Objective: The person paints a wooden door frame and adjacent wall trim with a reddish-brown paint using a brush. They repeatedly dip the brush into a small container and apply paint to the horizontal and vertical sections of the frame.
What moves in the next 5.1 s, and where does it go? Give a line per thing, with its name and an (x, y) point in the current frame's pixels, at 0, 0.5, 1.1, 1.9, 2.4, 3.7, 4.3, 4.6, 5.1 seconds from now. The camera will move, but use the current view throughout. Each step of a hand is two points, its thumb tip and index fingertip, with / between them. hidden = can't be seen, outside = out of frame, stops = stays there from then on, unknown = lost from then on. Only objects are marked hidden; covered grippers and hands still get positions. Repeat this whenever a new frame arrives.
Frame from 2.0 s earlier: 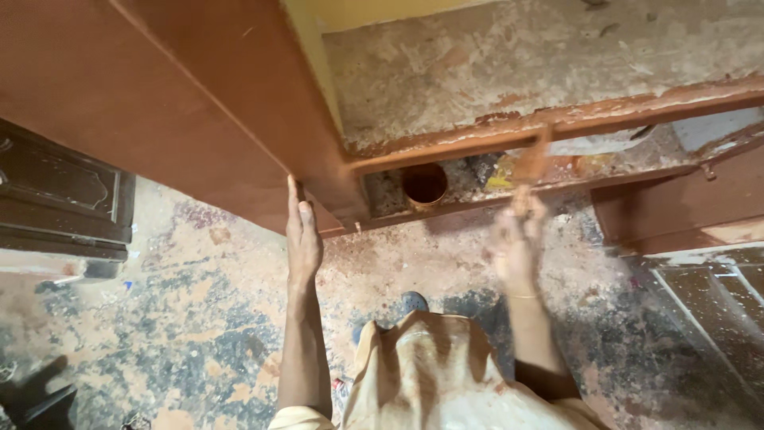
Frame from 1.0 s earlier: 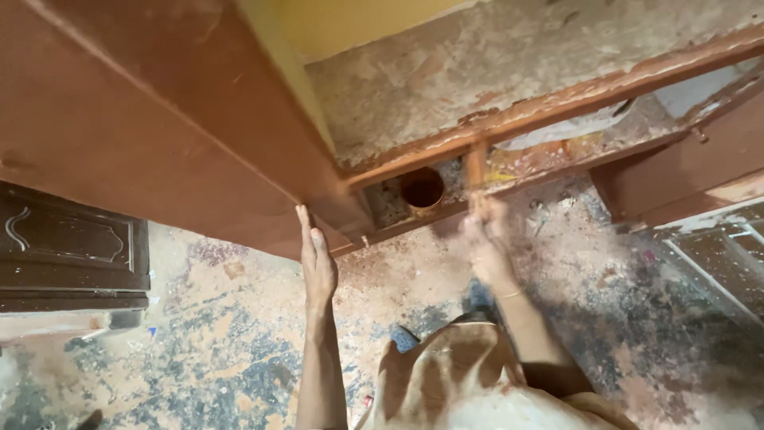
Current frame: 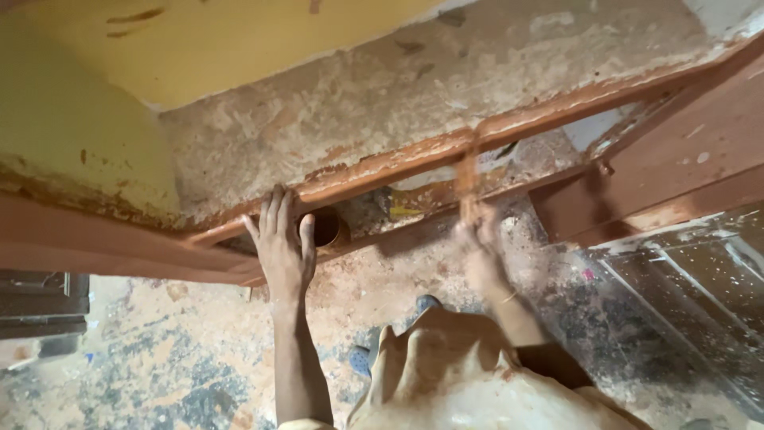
wide paintbrush with reddish-brown paint: (468, 191) (560, 157) (398, 217) (493, 174) (492, 173) (537, 176) (370, 218) (464, 208) (254, 296)
left hand: (309, 216)/(289, 190) (307, 214)/(286, 189) (303, 216)/(281, 192) (309, 219)/(276, 192) (304, 222)/(274, 195) (302, 222)/(266, 194) (225, 236)/(204, 217) (225, 234)/(208, 215) (217, 222)/(217, 238)
right hand: (465, 226)/(470, 208) (568, 197)/(563, 181) (423, 258)/(420, 236) (479, 213)/(485, 203) (504, 223)/(503, 199) (515, 211)/(526, 211) (384, 262)/(382, 241) (445, 243)/(454, 228) (274, 315)/(273, 291)

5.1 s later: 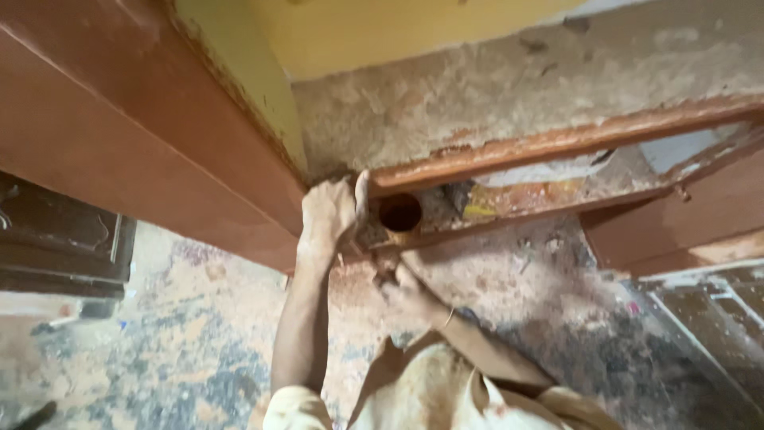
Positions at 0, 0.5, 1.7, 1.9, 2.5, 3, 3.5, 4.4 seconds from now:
wide paintbrush with reddish-brown paint: (365, 256) (566, 200) (568, 189) (438, 216) (677, 182) (498, 198) (740, 158) outside
left hand: (364, 172)/(352, 190) (365, 165)/(349, 194) (375, 178)/(354, 187) (373, 175)/(356, 181) (375, 177)/(357, 181) (438, 175)/(414, 145) (486, 176)/(459, 146) (483, 173)/(457, 147)
right hand: (382, 276)/(384, 252) (534, 231)/(548, 221) (542, 224)/(553, 218) (446, 257)/(450, 240) (645, 212)/(658, 198) (527, 244)/(520, 225) (723, 193)/(722, 183) outside

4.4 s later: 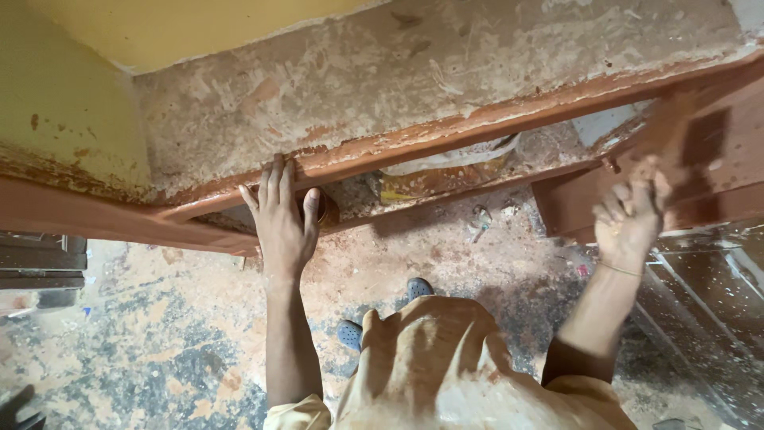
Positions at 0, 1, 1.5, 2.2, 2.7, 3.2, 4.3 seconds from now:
wide paintbrush with reddish-brown paint: (658, 143) (335, 232) (372, 208) (348, 214) (166, 277) (324, 222) (266, 237)
left hand: (314, 190)/(287, 160) (363, 263)/(371, 257) (368, 250)/(357, 213) (352, 257)/(340, 220) (203, 304)/(185, 279) (318, 267)/(311, 231) (272, 278)/(275, 251)
right hand: (643, 177)/(644, 164) (391, 249)/(380, 231) (438, 121)/(434, 103) (444, 103)/(443, 90) (440, 107)/(440, 95) (449, 103)/(443, 94) (450, 107)/(444, 95)

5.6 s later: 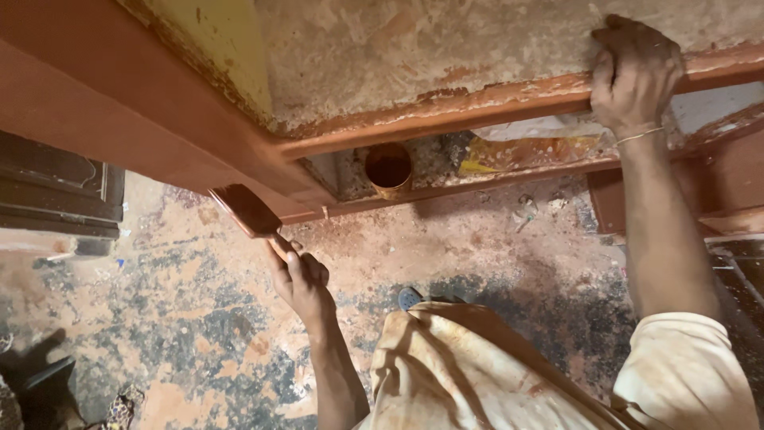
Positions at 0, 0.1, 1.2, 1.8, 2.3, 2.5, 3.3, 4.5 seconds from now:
wide paintbrush with reddish-brown paint: (258, 222) (280, 201) (292, 191) (251, 215) (383, 172) (465, 175) (401, 172) (454, 168)
left hand: (294, 247)/(267, 226) (313, 231)/(292, 209) (321, 226)/(307, 199) (281, 240)/(263, 218) (396, 212)/(390, 185) (450, 225)/(452, 190) (412, 216)/(400, 186) (452, 215)/(444, 181)

